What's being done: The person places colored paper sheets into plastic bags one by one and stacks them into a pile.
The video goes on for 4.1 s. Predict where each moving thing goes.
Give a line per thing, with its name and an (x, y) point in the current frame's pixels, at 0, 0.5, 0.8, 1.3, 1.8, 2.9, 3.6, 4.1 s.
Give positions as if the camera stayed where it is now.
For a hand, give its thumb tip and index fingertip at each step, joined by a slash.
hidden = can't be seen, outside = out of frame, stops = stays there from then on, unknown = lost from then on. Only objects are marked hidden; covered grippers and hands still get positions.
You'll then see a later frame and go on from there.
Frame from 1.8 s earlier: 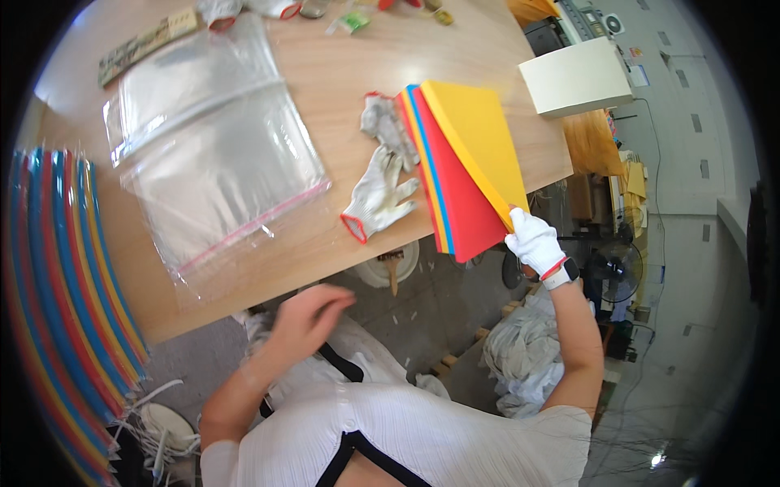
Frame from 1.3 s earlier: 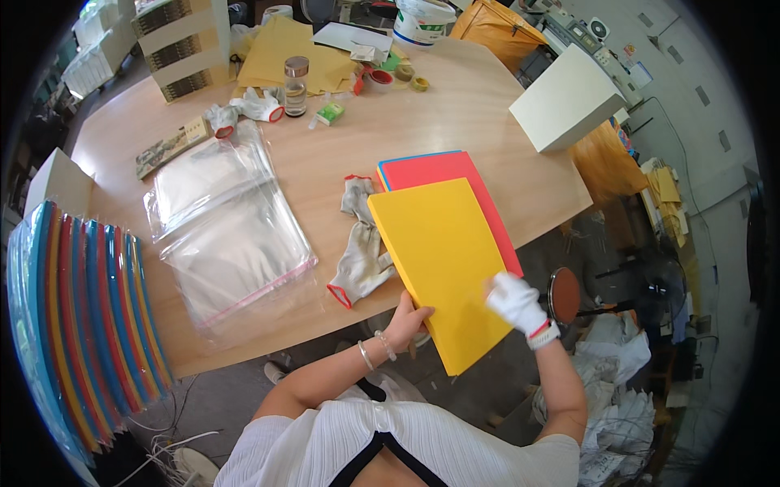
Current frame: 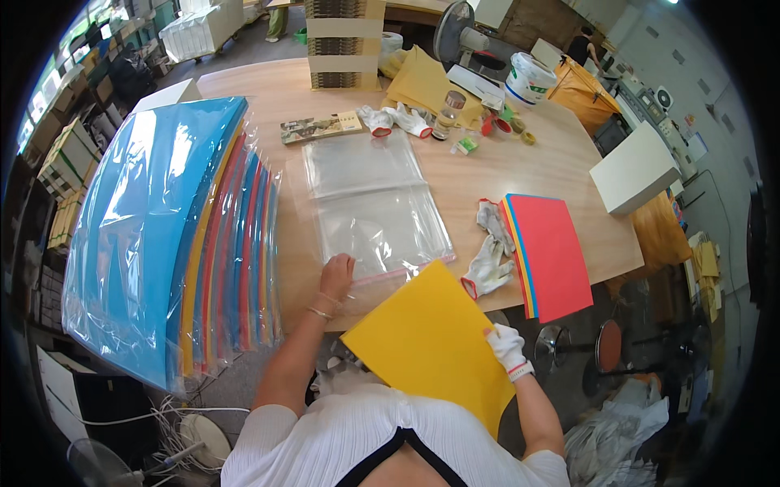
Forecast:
yellow paper sheets: (433, 345) (423, 320) (421, 303) (426, 297) (427, 303) (391, 270) (393, 274) (388, 277)
clear plastic bag: (380, 234) (378, 237) (376, 233) (376, 235) (377, 232) (384, 242) (391, 265) (386, 269)
left hand: (356, 265)/(350, 266) (333, 285)/(328, 275) (332, 289)/(332, 293) (335, 301)/(327, 292) (361, 284)/(365, 279) (355, 267)/(346, 266) (345, 326)/(336, 320) (330, 227)/(325, 229)
right hand: (484, 330)/(492, 336) (464, 296)/(469, 305) (460, 276)/(469, 284) (473, 268)/(483, 277) (475, 285)/(481, 292) (437, 259)/(438, 261) (446, 316)/(448, 320) (443, 249)/(444, 250)

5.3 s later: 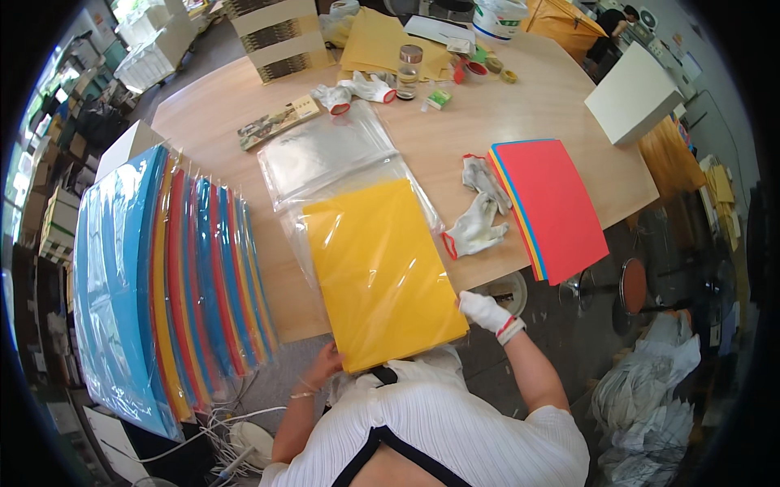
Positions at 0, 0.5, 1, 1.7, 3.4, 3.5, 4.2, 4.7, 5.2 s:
yellow paper sheets: (380, 270) (372, 270) (378, 270) (363, 256) (371, 253) (371, 253) (371, 253) (368, 256) (363, 252)
clear plastic bag: (375, 265) (367, 264) (371, 262) (362, 255) (371, 262) (372, 263) (374, 263) (370, 262) (364, 253)
left hand: (344, 346)/(347, 342) (349, 327)/(328, 317) (353, 325)/(333, 319) (295, 236)/(289, 231) (357, 373)/(368, 372) (355, 373)/(367, 372) (341, 370)/(338, 362) (347, 369)/(346, 363) (324, 332)/(333, 333)
right hand: (458, 308)/(459, 306) (422, 274)/(433, 269) (441, 290)/(441, 290) (389, 191)/(388, 186) (381, 368)/(383, 364) (373, 371)/(375, 367) (529, 364)/(528, 353) (463, 313)/(461, 311) (448, 283)/(454, 282)

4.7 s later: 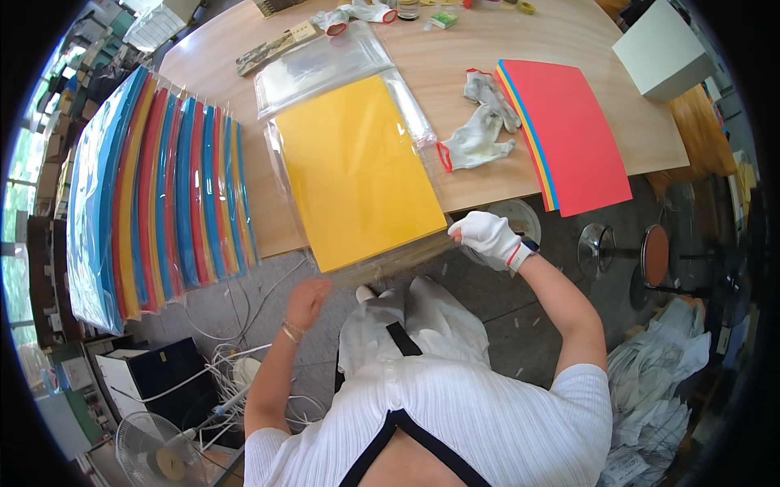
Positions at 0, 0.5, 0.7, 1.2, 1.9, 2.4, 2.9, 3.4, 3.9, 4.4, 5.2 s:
yellow paper sheets: (358, 170) (358, 170) (356, 169) (352, 141) (84, 207) (89, 213) stops
red paper sheets: (568, 134) (568, 134) (568, 134) (568, 134) (568, 134) (568, 134) (568, 134) (580, 124) (546, 234) (451, 240) (420, 206)
clear plastic bag: (358, 175) (358, 169) (356, 169) (348, 144) (79, 212) (89, 213) stops
left hand: (326, 291)/(327, 285) (311, 252)/(321, 255) (309, 244)/(317, 240) (324, 195)/(307, 183) (54, 300)/(54, 274) (60, 305)/(45, 299) (92, 387)/(77, 366) (494, 179)/(505, 184) (535, 270)/(525, 241) (310, 167)/(304, 162) (296, 179)/(288, 183)
right hand: (458, 238)/(457, 235) (445, 204)/(453, 204) (442, 197)/(448, 199) (424, 196)/(414, 198) (118, 250)/(115, 199) (149, 244)/(147, 209) (559, 218)/(574, 190) (602, 199)/(610, 190) (587, 220)/(583, 229) (507, 228)/(507, 237) (448, 172)/(452, 182)

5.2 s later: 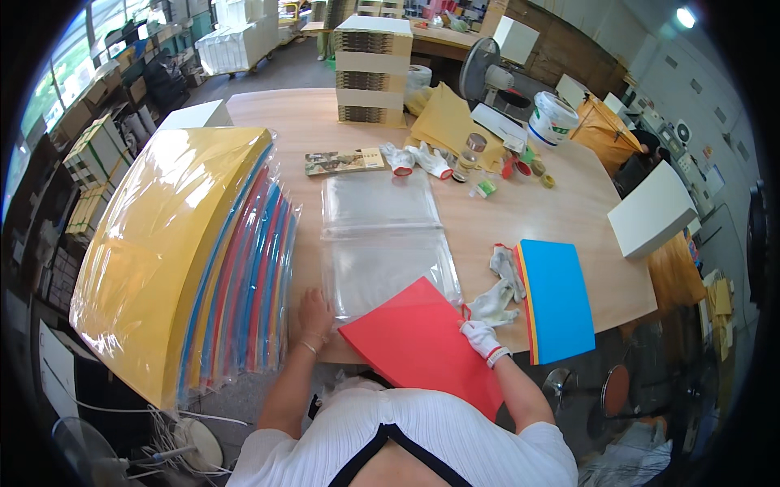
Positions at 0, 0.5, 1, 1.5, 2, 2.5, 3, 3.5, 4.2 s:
red paper sheets: (424, 345) (431, 333) (434, 324) (432, 322) (428, 323) (404, 304) (404, 318) (396, 310) (398, 294)
clear plastic bag: (388, 274) (384, 271) (384, 270) (383, 267) (392, 270) (387, 259) (396, 293) (392, 306) (397, 293)
left hand: (335, 298)/(325, 298) (347, 314)/(343, 310) (340, 314)/(335, 312) (346, 320)/(341, 319) (361, 294)/(362, 296) (365, 258)/(358, 249) (365, 307)/(359, 303) (360, 343)/(353, 331) (370, 367)/(362, 349)
right hand: (460, 324)/(459, 332) (471, 309)/(473, 318) (472, 302)/(473, 311) (472, 303)/(481, 300) (471, 301)/(482, 294) (444, 238)/(445, 241) (449, 299)/(445, 307) (450, 350)/(450, 349) (456, 349)/(461, 349)

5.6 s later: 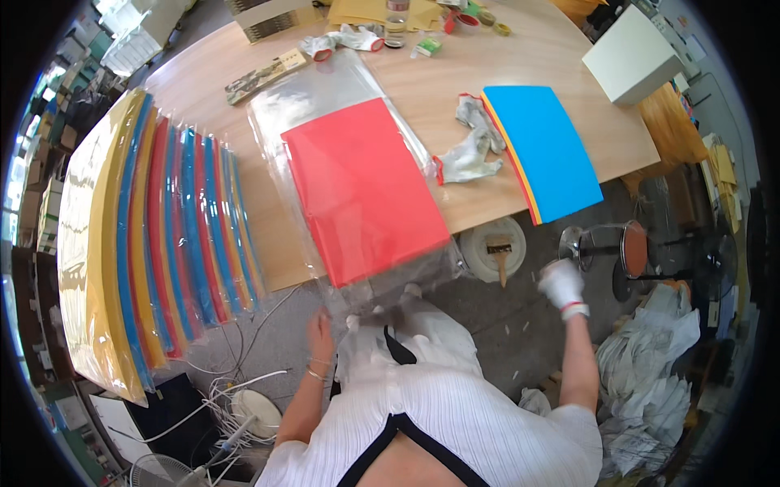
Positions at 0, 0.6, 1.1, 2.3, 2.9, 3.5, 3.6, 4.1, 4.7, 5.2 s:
red paper sheets: (363, 189) (356, 191) (352, 192) (68, 250) (98, 263) (95, 254) (85, 248) stops
clear plastic bag: (366, 201) (359, 193) (354, 191) (52, 278) (90, 273) (94, 255) (85, 248) stops
left hand: (329, 316)/(330, 311) (319, 293)/(320, 292) (321, 277)/(315, 274) (61, 373)/(41, 336) (70, 361)/(71, 340) (71, 358)/(74, 340) (73, 353)/(69, 342) (251, 344)/(256, 342) (334, 337)/(333, 334) (331, 342)/(331, 339)
right hand: (565, 278)/(565, 273) (450, 234)/(449, 237) (431, 223)/(440, 224) (192, 272)/(173, 212) (159, 67)/(157, 61) (151, 67)/(147, 72) (173, 66)/(169, 54) (532, 210)/(540, 201) (547, 217)/(552, 209) (549, 218)/(554, 211)

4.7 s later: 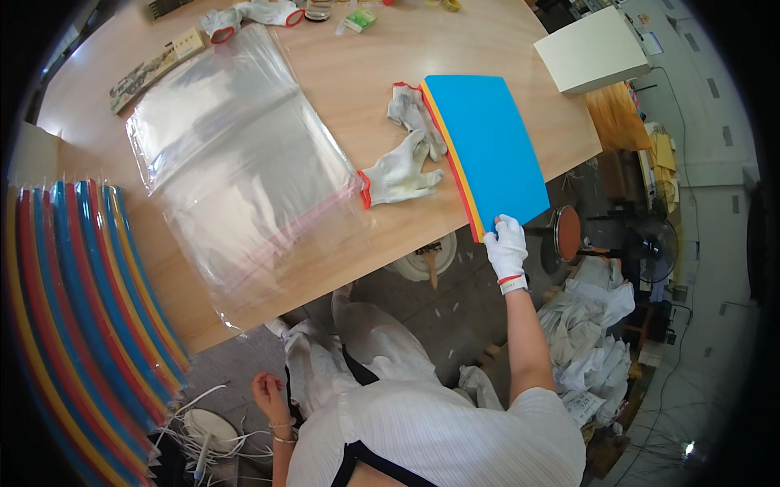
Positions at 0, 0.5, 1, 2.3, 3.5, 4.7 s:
blue paper sheets: (487, 149) (487, 149) (486, 148) (494, 246) (346, 341) (353, 274)
clear plastic bag: (262, 195) (262, 195) (262, 195) (262, 195) (237, 202) (217, 240)
left hand: (268, 377)/(267, 373) (266, 381)/(266, 377) (269, 385)/(269, 382) (468, 271)/(453, 248) (267, 252)/(262, 250) (272, 308)/(258, 282)
right hand: (492, 233)/(497, 224) (493, 235)/(499, 226) (494, 235)/(501, 225) (530, 281)/(528, 268) (388, 302)/(401, 301) (407, 220)/(418, 225)

